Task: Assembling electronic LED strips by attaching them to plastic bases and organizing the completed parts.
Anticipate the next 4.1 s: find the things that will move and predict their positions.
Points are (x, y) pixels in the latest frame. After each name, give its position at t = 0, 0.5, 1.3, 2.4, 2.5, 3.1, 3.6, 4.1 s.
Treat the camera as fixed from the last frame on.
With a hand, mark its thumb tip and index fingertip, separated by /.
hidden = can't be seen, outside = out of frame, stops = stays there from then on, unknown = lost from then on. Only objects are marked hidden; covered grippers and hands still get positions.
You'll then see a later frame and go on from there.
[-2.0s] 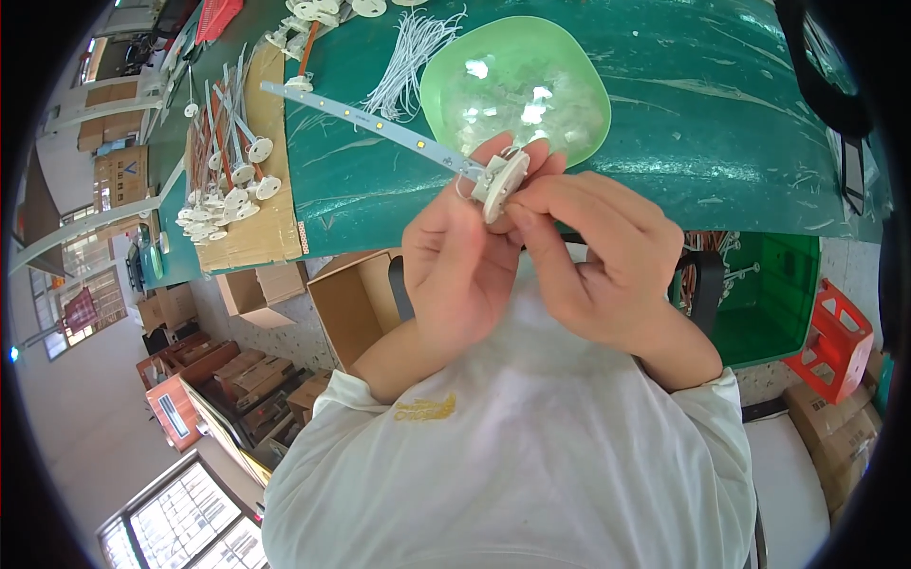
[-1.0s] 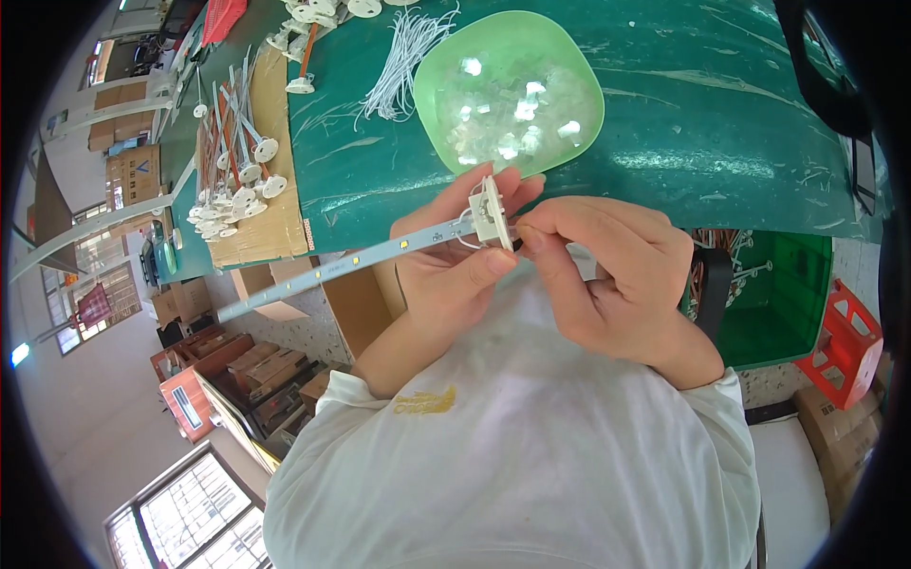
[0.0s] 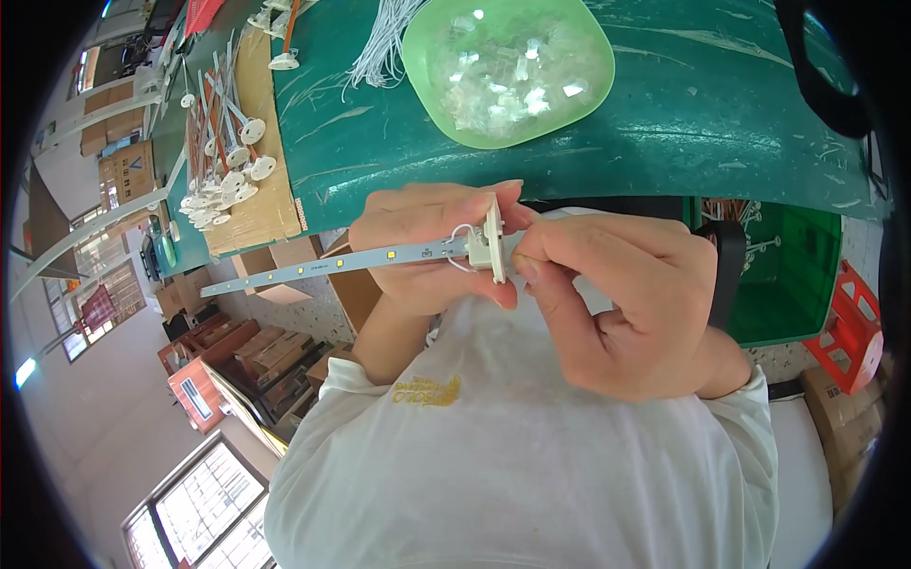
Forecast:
LED strip with white round base: (373, 257) (371, 254) (389, 268) (306, 192) (193, 211) (183, 193) hidden hidden
left hand: (515, 319)/(501, 192) (491, 337)/(478, 204) (511, 327)/(504, 204) (360, 197)/(337, 159) (271, 196)/(260, 192) (199, 212)/(193, 217) (335, 162)/(351, 167) (352, 157)/(358, 169)
right hand: (558, 254)/(544, 257) (547, 257)/(536, 260) (549, 272)/(544, 257) (601, 125)/(595, 113) (677, 76)/(673, 65) (756, 90)/(757, 85) unknown

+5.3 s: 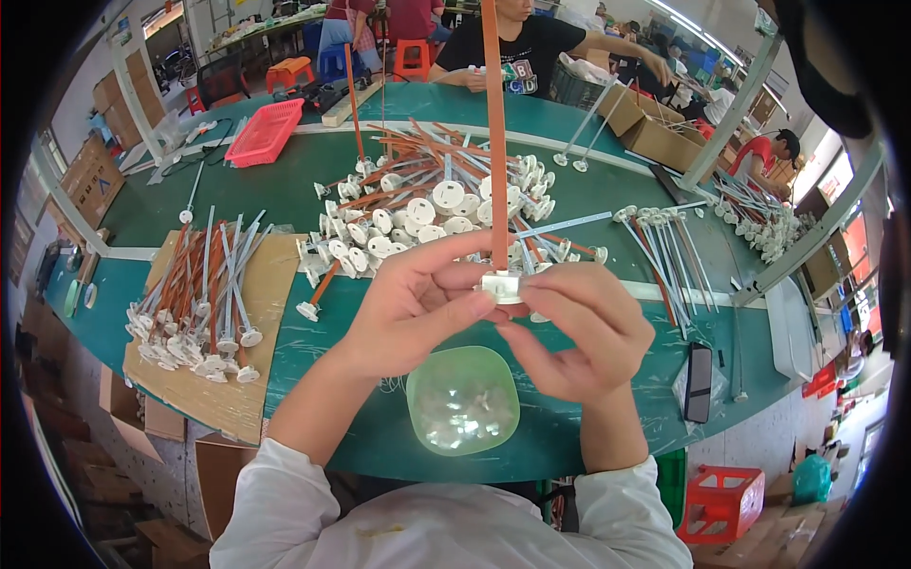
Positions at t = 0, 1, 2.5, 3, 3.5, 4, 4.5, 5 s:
LED strip with white round base: (497, 156) (514, 211) (491, 191) (524, 182) (559, 203) (565, 208) (573, 220) (600, 278)
left hand: (486, 301)/(508, 235) (505, 332)/(517, 264) (406, 253)/(485, 240) (427, 251)/(510, 230) (428, 258)/(505, 263) (492, 346)/(501, 261) (504, 352)/(517, 264) (480, 280)/(509, 249)
right hand: (519, 310)/(540, 287) (548, 309)/(546, 274) unknown

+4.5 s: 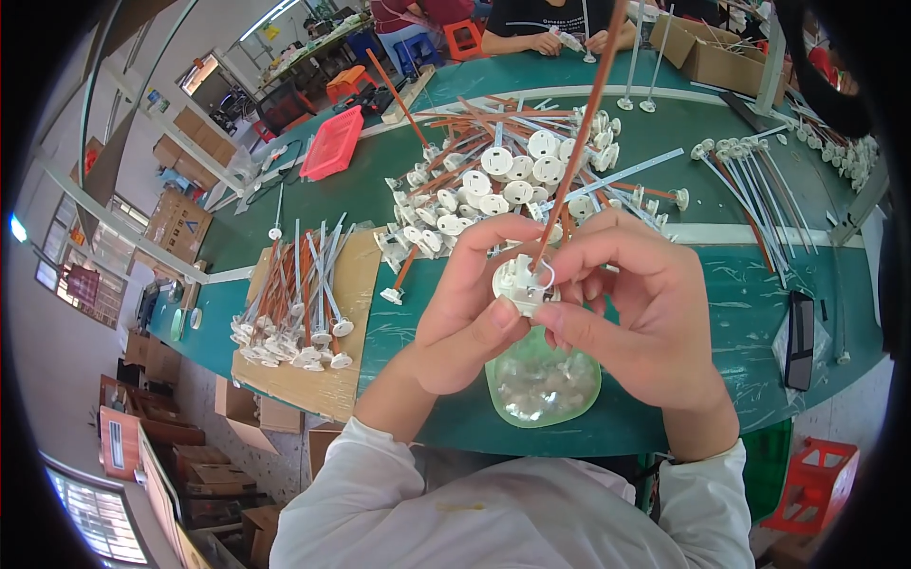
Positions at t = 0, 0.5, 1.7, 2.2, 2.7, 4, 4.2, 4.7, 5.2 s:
LED strip with white round base: (576, 154) (642, 220) (540, 178) (534, 155) (494, 154) (666, 519) (653, 546) (640, 539) (639, 535)
left hand: (521, 311)/(536, 215) (496, 238)/(538, 202) (539, 282)/(547, 202) (529, 302)/(542, 216) (540, 319)/(566, 235) (604, 556)/(627, 508) outside/(620, 523) outside/(604, 522) outside/(615, 511)
right hand: (556, 312)/(563, 281) (585, 245)/(582, 229) (610, 238)/(620, 201) (574, 277)/(576, 266) (575, 288)/(574, 273) (622, 542)/(622, 533) (623, 567)/(613, 546) (619, 557)/(611, 546) (623, 550)/(609, 542)

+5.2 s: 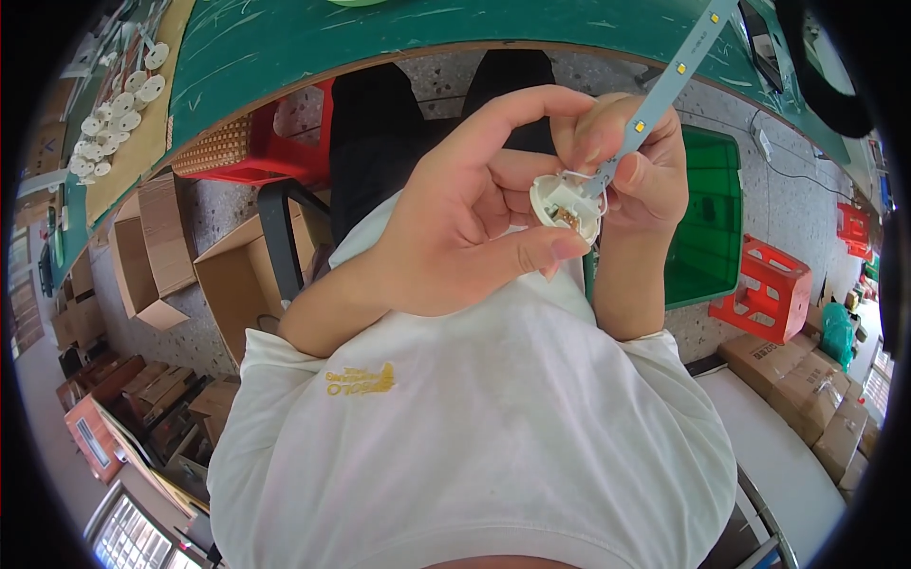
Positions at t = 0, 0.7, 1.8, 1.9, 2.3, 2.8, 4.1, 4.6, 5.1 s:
LED strip with white round base: (649, 114) (632, 104) outside outside hidden hidden hidden hidden hidden
left hand: (587, 247)/(571, 96) (577, 232)/(580, 98) (571, 89)/(545, 1) (570, 31)/outside unknown
right hand: (626, 169)/(587, 152) (616, 154)/(580, 146) (606, 32)/(569, 11) outside unknown

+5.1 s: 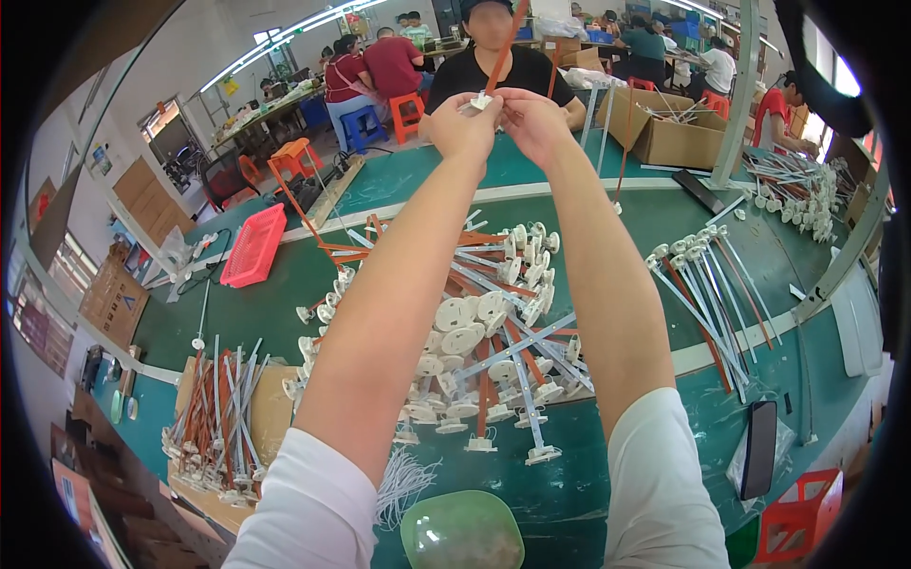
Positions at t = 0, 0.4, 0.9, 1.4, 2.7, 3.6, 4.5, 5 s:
LED strip with white round base: (504, 51) (491, 60) (497, 54) (498, 50) (501, 49) (487, 42) (503, 67) (483, 75)
left hand: (503, 100)/(488, 97) (503, 103)/(490, 102) (502, 104)/(488, 103) (502, 104)/(485, 104) (518, 105)/(493, 98) (518, 94)/(506, 97) (518, 128)/(529, 133) (537, 127)/(530, 132)
right hand: (511, 100)/(498, 92) (509, 98)/(497, 91) (512, 100)/(497, 95) (508, 96)/(492, 93) (529, 86)/(516, 84) (539, 98)/(528, 88) (515, 148)/(526, 129) (546, 170)/(561, 147)

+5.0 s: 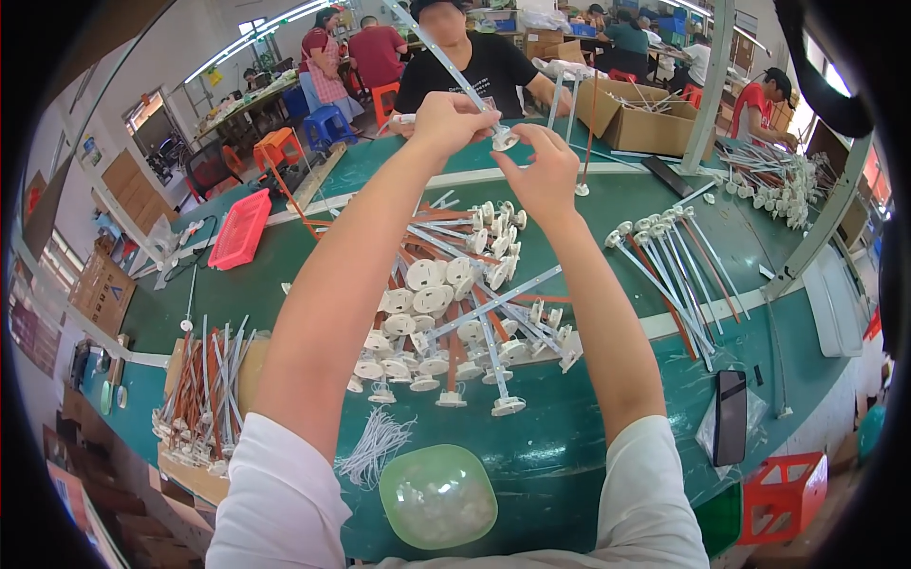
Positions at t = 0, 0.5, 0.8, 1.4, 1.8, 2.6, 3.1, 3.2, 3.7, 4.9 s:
LED strip with white round base: (450, 67) (447, 76) (443, 75) (443, 58) (452, 63) (415, 85) stops
left hand: (499, 112)/(493, 117) (485, 111)/(478, 119) (472, 104)/(467, 113) (481, 97)/(460, 98) (486, 101)/(466, 100) (280, 506)/(277, 499) (322, 513)/(317, 510) (323, 513)/(318, 510) (323, 515)/(321, 514) (330, 513)/(327, 516)
right hand: (507, 150)/(520, 129) (514, 155)/(514, 133) (491, 141)/(489, 119) (481, 85)/(463, 75) (494, 84)/(479, 80) (486, 110)/(495, 107) (639, 420)/(647, 424) (654, 462)/(659, 467) (665, 441)/(664, 447) (651, 440)/(653, 450)

